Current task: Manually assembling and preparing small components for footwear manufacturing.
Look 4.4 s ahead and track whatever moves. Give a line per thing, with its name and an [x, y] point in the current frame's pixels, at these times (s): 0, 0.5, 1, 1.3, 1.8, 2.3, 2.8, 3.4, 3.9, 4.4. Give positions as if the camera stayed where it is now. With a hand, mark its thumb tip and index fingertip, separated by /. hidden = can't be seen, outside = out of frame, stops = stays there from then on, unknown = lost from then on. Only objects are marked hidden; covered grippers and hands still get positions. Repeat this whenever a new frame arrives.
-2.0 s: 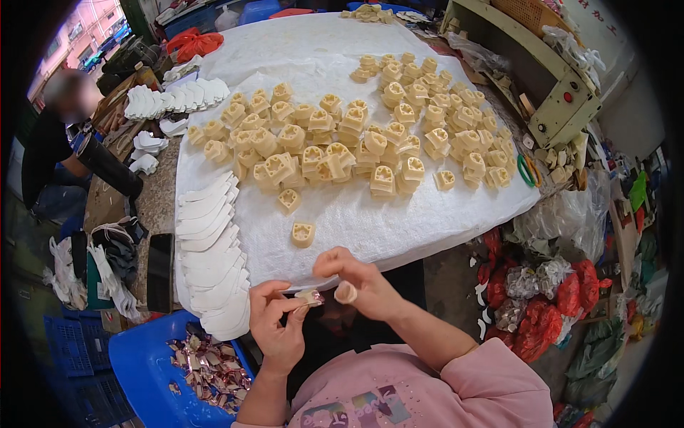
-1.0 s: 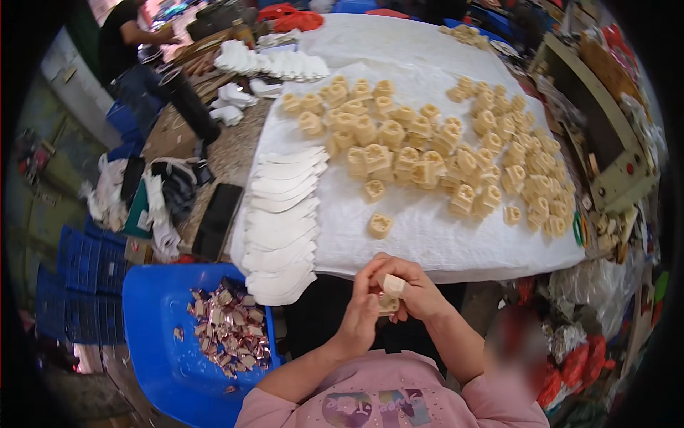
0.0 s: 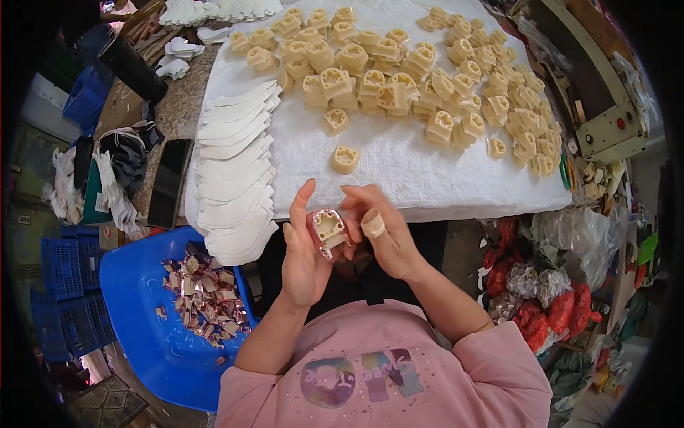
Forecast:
shoe heel with metallic pink cover: [328, 229] [344, 235] [348, 242] [350, 242] [345, 234] [268, 245] [190, 298] hidden hidden hidden
left hand: [276, 217]/[317, 182] [354, 247]/[336, 214] [360, 252]/[344, 224] [366, 247]/[344, 227] [355, 231]/[335, 224] [282, 244]/[254, 235] [200, 296]/[178, 292] [266, 223]/[264, 200] [270, 223]/[269, 203] [272, 225]/[269, 207]
right hand: [361, 217]/[342, 191] [363, 212]/[354, 219] [355, 222]/[355, 223] [361, 222]/[348, 220] [355, 220]/[344, 209] [355, 386]/[345, 378] outside [286, 165]/[279, 156] [283, 165]/[275, 162] [282, 171]/[271, 167]

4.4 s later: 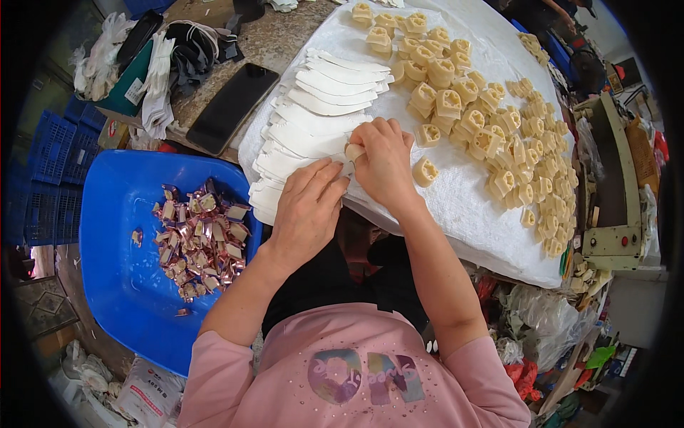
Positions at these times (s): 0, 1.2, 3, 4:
beige plastic heel block: [424, 171] [419, 171] [412, 233] [411, 249]
curved white-backed pink cover strip: hidden [358, 192] [390, 216] [406, 238]
left hand: [333, 199]/[343, 180] [366, 196]/[375, 177] [383, 222]/[385, 207] [409, 241]/[408, 234]
right hand: [363, 152]/[357, 143] [407, 174]/[426, 162] [419, 242]/[434, 238] [411, 255]/[415, 247]

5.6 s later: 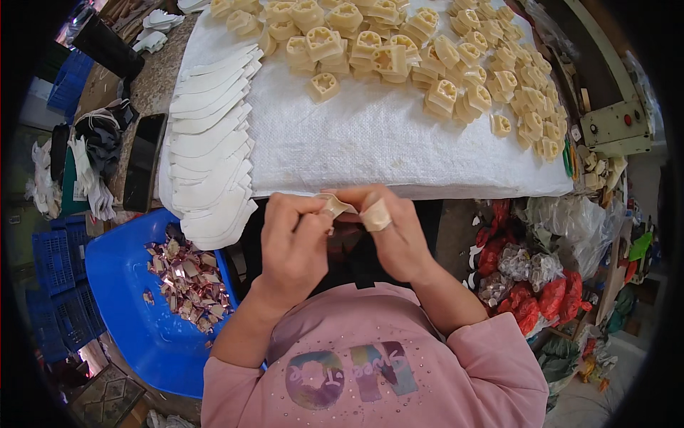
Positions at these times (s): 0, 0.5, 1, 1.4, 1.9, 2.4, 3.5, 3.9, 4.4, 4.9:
beige plastic heel block: [335, 209] [337, 226] [339, 216] [348, 218] [346, 208] [335, 227] [330, 219] [323, 220] [325, 220] [333, 207]
curved white-backed pink cover strip: [336, 204] [339, 221] [331, 203] [339, 209] [331, 208] [327, 210] [321, 207] [317, 218] [312, 209] [330, 216]
left hand: [324, 221]/[326, 221] [332, 231]/[331, 237] [330, 210]/[324, 201] [341, 215]/[332, 209] [345, 239]/[341, 222] [322, 222]/[326, 179] [320, 220]/[322, 171] [326, 261]/[305, 168] [305, 225]/[293, 164] [348, 231]/[316, 174]
right hand: [355, 207]/[340, 192] [343, 233]/[328, 196] [345, 212]/[334, 195] [346, 208]/[352, 201] [349, 225]/[337, 182] [340, 220]/[339, 188] [340, 216]/[318, 190] [335, 210]/[337, 199] [345, 219]/[336, 205] [352, 209]/[343, 194]

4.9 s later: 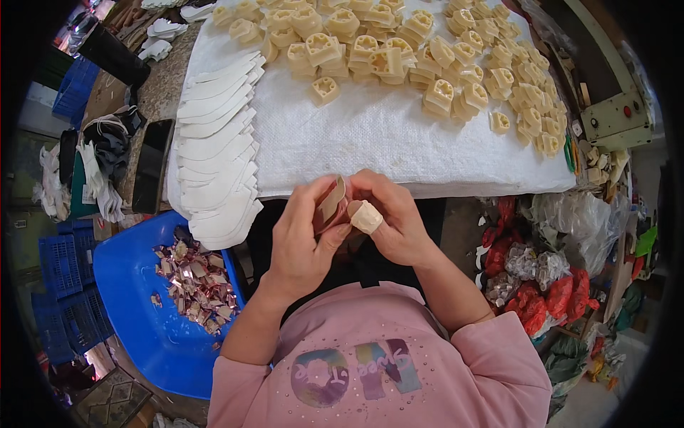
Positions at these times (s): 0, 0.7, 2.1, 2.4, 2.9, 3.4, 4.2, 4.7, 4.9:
beige plastic heel block: [332, 204] [346, 224] [314, 202] [301, 205] [185, 260] hidden hidden hidden hidden
curved white-backed pink cover strip: [330, 213] [345, 231] [320, 205] [300, 200] [184, 257] hidden hidden hidden hidden
curved white-backed pink cover strip: hidden hidden hidden hidden hidden hidden [224, 196] [278, 187] [287, 178]
left hand: [348, 227]/[316, 174] [352, 231]/[338, 202] [331, 209]/[306, 193] [312, 217]/[300, 205] [190, 268]/[179, 258] [235, 235]/[230, 221] [205, 206]/[188, 189] [279, 192]/[293, 179] [282, 181]/[308, 169]
right hand: [350, 205]/[342, 192] [360, 199]/[346, 202] [342, 199]/[326, 176] [311, 210]/[310, 190] [268, 166]/[256, 152] [249, 167]/[224, 163] [252, 140]/[253, 130] [313, 141]/[303, 134] [337, 105]/[314, 89]

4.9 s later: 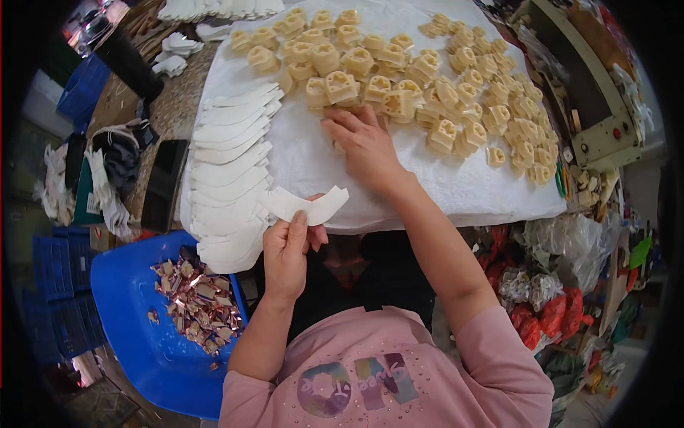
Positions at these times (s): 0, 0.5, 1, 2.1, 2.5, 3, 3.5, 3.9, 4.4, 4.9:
beige plastic heel block: [342, 131] [368, 148] [384, 171] [343, 246] [336, 237] [342, 234] [356, 254] [348, 253] [349, 258] [351, 244]
curved white-backed pink cover strip: [305, 209] [300, 217] [305, 216] [311, 244] [318, 237] [330, 233] [342, 247] [335, 247] [360, 242] [352, 237]
left hand: [301, 211]/[323, 201] [291, 220]/[305, 206] [285, 219]/[304, 199] [315, 249]/[335, 224] [307, 243]/[315, 233] [324, 250]/[329, 229] [350, 246]/[339, 246] [340, 255]/[338, 254] [352, 268]/[347, 268] [351, 256]/[354, 253]
right hand: [350, 140]/[329, 124] [374, 165]/[362, 137] [386, 182]/[390, 160] [349, 240]/[356, 237] [356, 249]/[349, 243] [355, 242]/[352, 238] [365, 254]/[355, 251] [347, 263]/[346, 249] [387, 236]/[370, 225] [371, 240]/[354, 233]

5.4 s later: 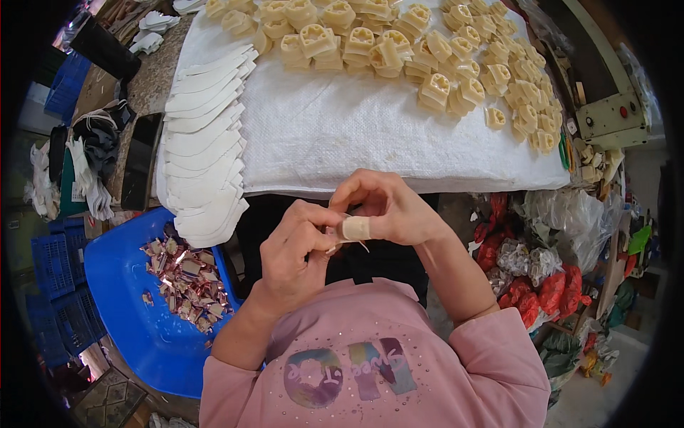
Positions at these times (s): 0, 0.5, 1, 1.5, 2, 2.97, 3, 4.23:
beige plastic heel block: [338, 229] [340, 215] [356, 215] [364, 217] [348, 233] [339, 220] [339, 220] [343, 228]
curved white-backed pink cover strip: [339, 224] [334, 197] [347, 204] [349, 213] [342, 213] [332, 208] [334, 207] [338, 245]
left hand: [337, 235]/[327, 243] [322, 207]/[317, 203] [345, 211]/[337, 207] [357, 245]/[357, 234] [338, 227]/[334, 179] [326, 216]/[326, 175] [328, 218]/[329, 174] [353, 245]/[338, 199]
right hand: [345, 232]/[335, 203] [353, 206]/[337, 190] [350, 208]/[352, 198] [366, 229]/[357, 181] [356, 233]/[360, 202] [355, 222]/[333, 196] [357, 217]/[335, 192] [368, 209]/[353, 207]

